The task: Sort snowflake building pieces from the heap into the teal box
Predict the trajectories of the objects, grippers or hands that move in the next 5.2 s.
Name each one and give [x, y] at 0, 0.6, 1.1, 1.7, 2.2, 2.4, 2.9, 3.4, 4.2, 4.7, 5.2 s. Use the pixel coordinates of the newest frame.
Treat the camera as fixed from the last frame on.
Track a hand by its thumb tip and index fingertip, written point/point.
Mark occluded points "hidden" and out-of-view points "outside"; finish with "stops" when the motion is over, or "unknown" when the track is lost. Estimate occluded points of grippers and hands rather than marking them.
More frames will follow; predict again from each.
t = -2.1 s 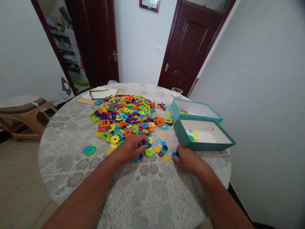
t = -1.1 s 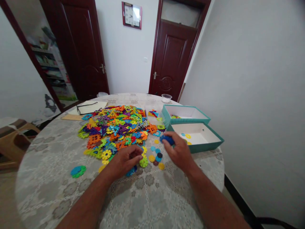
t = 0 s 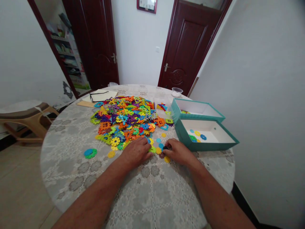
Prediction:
small brown disc: [162, 155] [162, 155] [162, 155] [162, 155] [162, 155] [162, 155] [164, 160] [166, 165] [166, 164] [166, 165] hidden
small navy disc: [165, 148] [166, 151] hidden hidden [171, 158] [170, 155] [162, 151] [165, 153] hidden hidden hidden
small light blue disc: [165, 152] [165, 152] [165, 152] [167, 153] [170, 159] [169, 157] [161, 154] hidden hidden hidden hidden
small yellow disc: [167, 160] [167, 160] [167, 160] [167, 160] [167, 160] [165, 159] [158, 154] [159, 153] hidden hidden hidden
lime snowflake disc: [152, 150] [152, 150] [152, 150] [152, 150] [152, 150] [152, 150] [149, 151] [146, 148] [148, 146] stops
left hand: [151, 154]/[148, 151] [147, 145]/[148, 146] [149, 152]/[151, 149] [152, 156]/[151, 149] [151, 156]/[151, 149] [151, 155]/[152, 150] [148, 153]/[151, 152] [147, 150]/[149, 149] [147, 148]/[151, 146] stops
right hand: [165, 152]/[166, 149] [163, 154]/[164, 154] [168, 147]/[164, 145] [169, 155]/[166, 154] [172, 162]/[168, 160] [169, 160]/[164, 158] [162, 158]/[158, 152] [163, 157]/[162, 157] [189, 133]/[186, 131] [168, 166]/[168, 165] [192, 131]/[190, 127]

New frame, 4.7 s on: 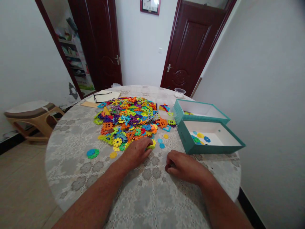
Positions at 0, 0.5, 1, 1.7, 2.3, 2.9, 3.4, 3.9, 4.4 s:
lime snowflake disc: [151, 146] [150, 147] [157, 150] hidden hidden hidden hidden hidden hidden
small yellow disc: [166, 136] [166, 136] [166, 136] [166, 136] [167, 136] [162, 140] [165, 147] hidden hidden
left hand: [149, 150]/[152, 147] [149, 149]/[152, 149] [154, 151]/[156, 150] [147, 145]/[147, 146] [143, 144]/[145, 145] [144, 144]/[144, 145] [145, 143]/[145, 145] [135, 131]/[136, 132] [134, 150]/[134, 149]
right hand: [170, 169]/[170, 168] [195, 134]/[193, 129] [159, 155]/[152, 151] [170, 143]/[165, 137] [166, 137]/[165, 137] [160, 142]/[160, 141] [164, 150]/[162, 147] [174, 132]/[174, 131] [174, 132]/[170, 130]

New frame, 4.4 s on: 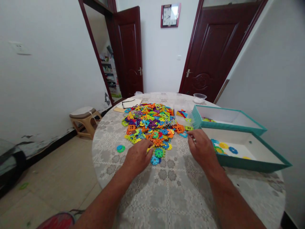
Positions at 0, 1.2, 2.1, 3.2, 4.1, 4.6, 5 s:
green snowflake disc: [159, 153] [161, 151] [165, 152] [162, 160] hidden hidden hidden
blue snowflake disc: [155, 160] [158, 157] [158, 156] [157, 157] [219, 137] hidden hidden
light blue snowflake disc: [120, 148] [120, 148] [120, 148] [120, 148] [122, 147] [138, 156] [146, 156]
green snowflake disc: [122, 149] [122, 149] [122, 149] [122, 149] [124, 149] [140, 158] [142, 162]
left hand: [153, 149]/[153, 148] [157, 160]/[158, 153] [156, 161]/[159, 153] [155, 152]/[160, 150] [122, 151]/[122, 150] [138, 159]/[139, 155] [146, 160]/[149, 152]
right hand: [191, 137]/[187, 135] [163, 154]/[162, 151] [164, 156]/[160, 149] [161, 162]/[162, 162] [218, 136]/[219, 137] [167, 157]/[166, 156] [161, 164]/[160, 161]

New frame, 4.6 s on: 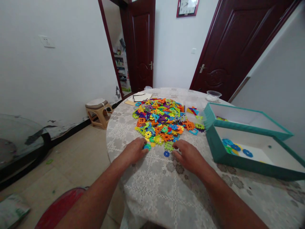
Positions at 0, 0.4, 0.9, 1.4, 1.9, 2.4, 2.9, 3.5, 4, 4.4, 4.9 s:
light blue snowflake disc: [146, 147] [154, 148] [154, 148] [152, 150] [154, 155] [155, 156] hidden hidden hidden hidden hidden
green snowflake disc: [148, 148] [150, 152] [153, 157] [153, 157] [155, 158] [155, 158] [171, 144] [174, 144] [225, 132] hidden hidden
small dark blue disc: [166, 153] [167, 153] [168, 156] [169, 158] [173, 157] [174, 158] [176, 157] [174, 147] [227, 134] hidden hidden
left hand: [146, 150]/[147, 146] [153, 151]/[156, 144] [154, 152]/[154, 147] [153, 154]/[153, 153] [153, 164]/[158, 155] [153, 163]/[155, 158] [168, 148]/[170, 148] [173, 150]/[173, 146] [162, 146]/[162, 146] [166, 151]/[167, 147] [167, 152]/[167, 150]
right hand: [175, 150]/[174, 150] [168, 157]/[167, 154] [171, 158]/[169, 156] [168, 160]/[167, 158] [173, 160]/[171, 158] [176, 161]/[174, 159] [180, 160]/[178, 158] [175, 148]/[176, 149] [224, 133]/[225, 129] [186, 140]/[184, 135] [179, 144]/[180, 140]

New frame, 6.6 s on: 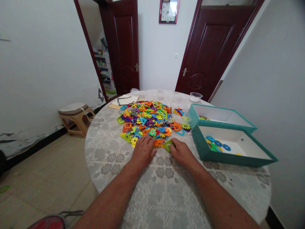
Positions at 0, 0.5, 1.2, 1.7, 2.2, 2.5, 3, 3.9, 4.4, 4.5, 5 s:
lime square piece: [168, 146] [167, 146] [166, 143] [179, 137] hidden hidden hidden hidden hidden hidden hidden
orange and yellow pieces: [160, 142] [159, 145] [157, 143] [150, 137] [156, 143] [164, 152] [167, 151] [169, 145] [180, 111] [176, 112] [176, 112]
lime window piece: hidden hidden hidden hidden hidden [147, 143] [147, 143] [151, 142] [151, 140] [152, 141] [166, 140]
left hand: [155, 150]/[157, 141] [155, 148]/[156, 144] [155, 148]/[155, 146] [152, 140]/[151, 144] [157, 147]/[156, 148] [161, 158]/[160, 157] [148, 149]/[146, 142] [148, 145]/[153, 139] [148, 145]/[152, 138] [149, 145]/[153, 138] [152, 145]/[154, 140]
right hand: [171, 146]/[170, 147] [170, 146]/[170, 148] [167, 146]/[166, 145] [182, 137]/[179, 132] [209, 115]/[208, 107] [169, 152]/[164, 143] [169, 151]/[167, 147] [173, 149]/[170, 146] [183, 115]/[183, 109] [181, 117]/[181, 111] [169, 139]/[170, 143]

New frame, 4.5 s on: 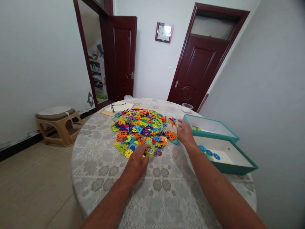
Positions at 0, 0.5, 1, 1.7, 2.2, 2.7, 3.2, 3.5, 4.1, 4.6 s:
lime window piece: [150, 151] [164, 150] hidden hidden hidden hidden hidden hidden hidden hidden
bunch of colorful snowflake pieces: hidden hidden [134, 152] [150, 155] [158, 165] [155, 166] stops
left hand: [146, 155]/[151, 147] [150, 155]/[152, 149] [124, 144]/[122, 137] [147, 157]/[145, 152] [157, 170]/[158, 155] [146, 159]/[153, 152] [142, 157]/[149, 150] [135, 154]/[140, 148] [143, 160]/[145, 153] [144, 150]/[146, 146]
right hand: [177, 127]/[177, 121] [168, 148]/[168, 152] [198, 125]/[196, 121] [164, 160]/[160, 152] [166, 158]/[163, 150] [169, 155]/[166, 153] [177, 149]/[173, 148] [173, 153]/[170, 149] [171, 155]/[170, 149] [172, 152]/[172, 153]

